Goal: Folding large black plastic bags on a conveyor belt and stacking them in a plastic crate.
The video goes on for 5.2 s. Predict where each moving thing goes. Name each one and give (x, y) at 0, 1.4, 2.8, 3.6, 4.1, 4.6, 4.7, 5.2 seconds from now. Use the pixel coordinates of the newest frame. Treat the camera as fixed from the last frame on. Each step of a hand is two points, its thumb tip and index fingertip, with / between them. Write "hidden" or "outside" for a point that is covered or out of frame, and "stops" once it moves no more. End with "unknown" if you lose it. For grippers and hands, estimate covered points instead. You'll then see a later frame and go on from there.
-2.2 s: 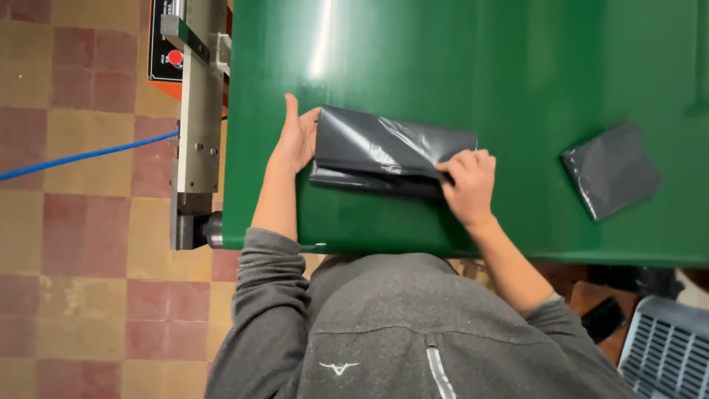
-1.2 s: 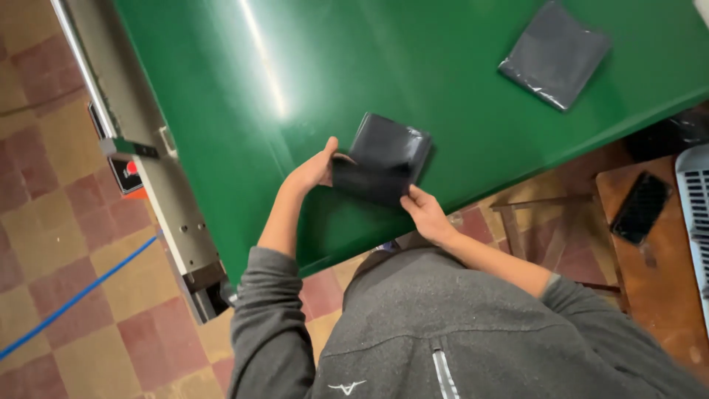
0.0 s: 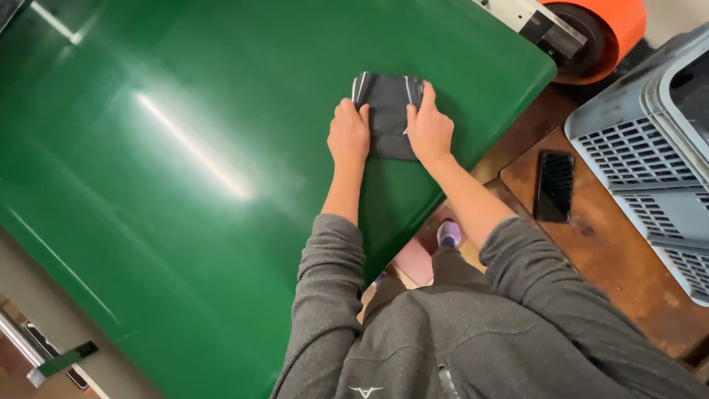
black plastic bag: (389, 117) outside outside hidden hidden hidden hidden hidden
black plastic bag: hidden hidden (430, 88) (415, 206) (348, 209) (346, 196) (343, 196) (362, 213)
left hand: (367, 107)/(351, 112) outside (422, 208)/(430, 200) (356, 276)/(356, 274) (271, 213)/(264, 212) (325, 221)/(318, 211) (312, 215)/(324, 202) (303, 242)/(285, 225)
right hand: (410, 104)/(429, 80) outside (511, 202)/(544, 185) (504, 220)/(499, 208) (387, 160)/(401, 146) (370, 136)/(366, 118) (366, 138)/(362, 124) (421, 216)/(411, 212)

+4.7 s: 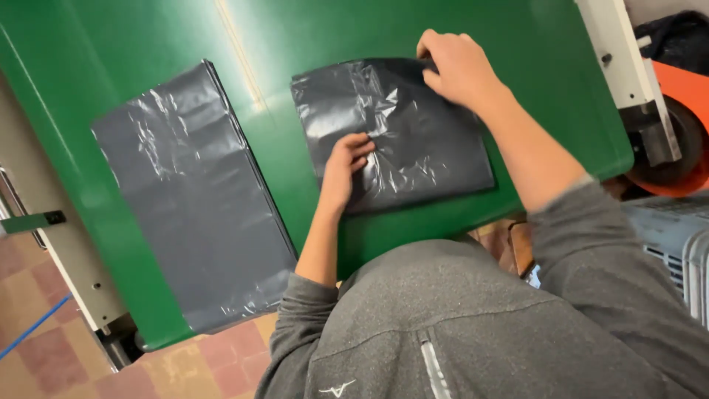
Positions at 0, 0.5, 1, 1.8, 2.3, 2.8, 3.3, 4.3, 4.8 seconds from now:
black plastic bag: (393, 133) (413, 154) (437, 157) (424, 168) stops
black plastic bag: (194, 199) (194, 199) (194, 199) (194, 199) (194, 199) (229, 212) (269, 167) (262, 154) (270, 147)
left hand: (355, 147)/(366, 139) (339, 174)/(319, 156) (417, 209)/(403, 206) (370, 177)/(345, 178) (191, 310)/(198, 302) (152, 327)/(156, 338) (190, 137)/(173, 131) (154, 137)/(210, 133) (231, 194)/(227, 185)
right hand: (430, 75)/(430, 58) (471, 175)/(463, 167) (417, 217)/(409, 200) (467, 191)/(471, 183) (329, 264)/(322, 258) (310, 299)/(309, 259) (294, 110)/(295, 113) (296, 158)/(289, 151) (307, 177)/(297, 165)

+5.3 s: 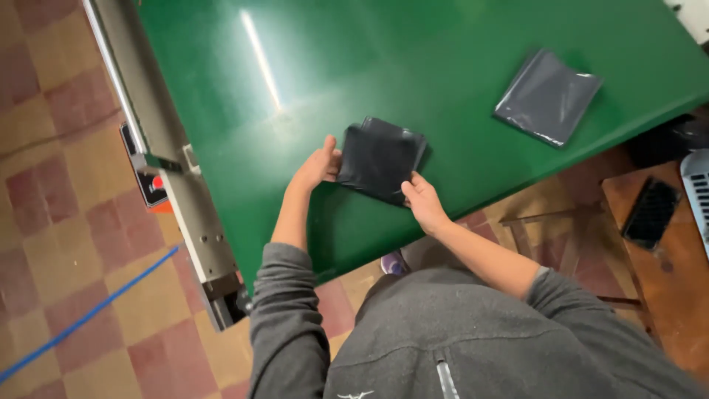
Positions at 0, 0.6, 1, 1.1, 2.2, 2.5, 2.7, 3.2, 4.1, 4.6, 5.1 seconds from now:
black plastic bag: (547, 96) (547, 96) (547, 75) (540, 72) hidden hidden hidden hidden hidden hidden hidden
black plastic bag: (380, 160) (501, 123) (567, 71) (561, 67) outside outside outside outside hidden hidden hidden
black plastic bag: hidden hidden hidden hidden hidden hidden hidden outside (555, 48) (546, 88) (505, 81)
left hand: (336, 139)/(350, 165) (466, 115)/(462, 103) (545, 48)/(531, 49) (542, 49)/(528, 50) outside outside outside outside (527, 170)/(532, 158) (550, 171)/(556, 155) (432, 60)/(420, 58)
right hand: (400, 183)/(394, 174) (517, 134)/(525, 121) (593, 66)/(631, 40) (587, 67)/(624, 40) outside outside outside outside (576, 174)/(574, 160) (684, 142)/(680, 127) (561, 31)/(578, 5)

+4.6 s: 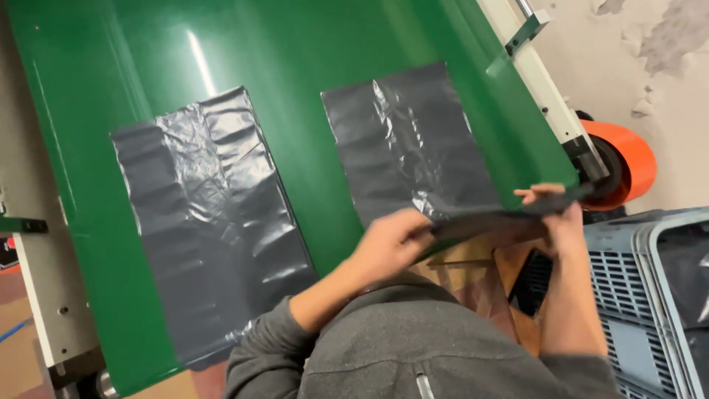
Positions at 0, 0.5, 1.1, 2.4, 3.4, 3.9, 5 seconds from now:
black plastic bag: (415, 161) (394, 145) (393, 133) (424, 165) (402, 207) stops
black plastic bag: (211, 222) (211, 222) (211, 222) (211, 222) (211, 222) (199, 246) (218, 206)
left hand: (427, 239)/(431, 223) (326, 125)/(316, 122) (325, 139)/(351, 134) (379, 157)/(385, 185) (155, 324)/(165, 324) (122, 371)/(130, 373) (145, 187)/(129, 170)
right hand: (541, 201)/(536, 189) (437, 104)/(447, 85) (414, 89)/(414, 78) (424, 210)/(420, 207) (332, 287)/(324, 279) (290, 335)/(293, 313) (251, 157)/(254, 135)

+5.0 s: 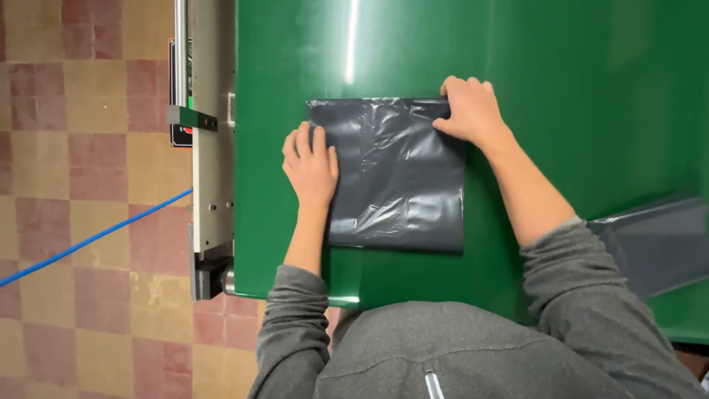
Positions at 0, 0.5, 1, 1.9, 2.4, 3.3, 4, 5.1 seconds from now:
black plastic bag: (654, 246) (654, 246) (654, 246) (654, 246) (654, 246) (701, 124) outside hidden
black plastic bag: (390, 174) (389, 190) (394, 210) (440, 216) (640, 184) (631, 124) outside outside
left hand: (330, 147)/(320, 129) (292, 142)/(345, 142) (339, 252)/(337, 237) (429, 209)/(414, 196) (637, 181)/(627, 174) (635, 107)/(616, 95) outside unknown
right hand: (436, 122)/(446, 94) (461, 215)/(459, 208) (443, 257)/(441, 247) (447, 240)/(450, 247) (703, 203)/outside (686, 128)/outside outside outside

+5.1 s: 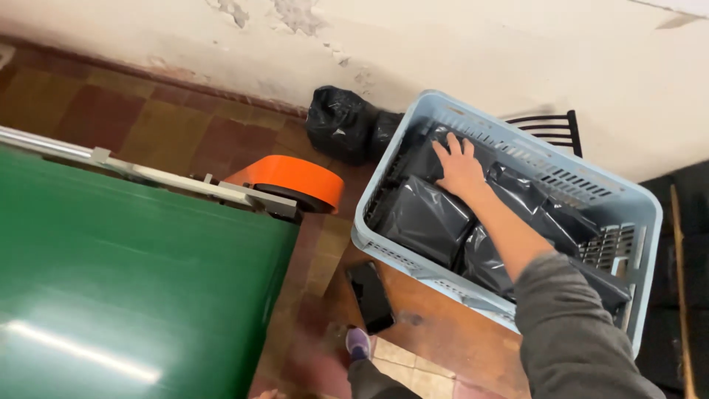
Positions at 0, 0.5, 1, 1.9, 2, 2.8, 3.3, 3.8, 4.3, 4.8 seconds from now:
black plastic bag: (441, 155) (420, 160) hidden hidden hidden hidden hidden hidden hidden hidden
black plastic bag: hidden outside (125, 354) outside outside outside outside outside (180, 395) outside
right hand: (438, 181)/(435, 141) (437, 183)/(424, 145) (408, 229)/(394, 211) outside outside (120, 363)/(95, 350) (107, 391)/(94, 397) outside outside outside

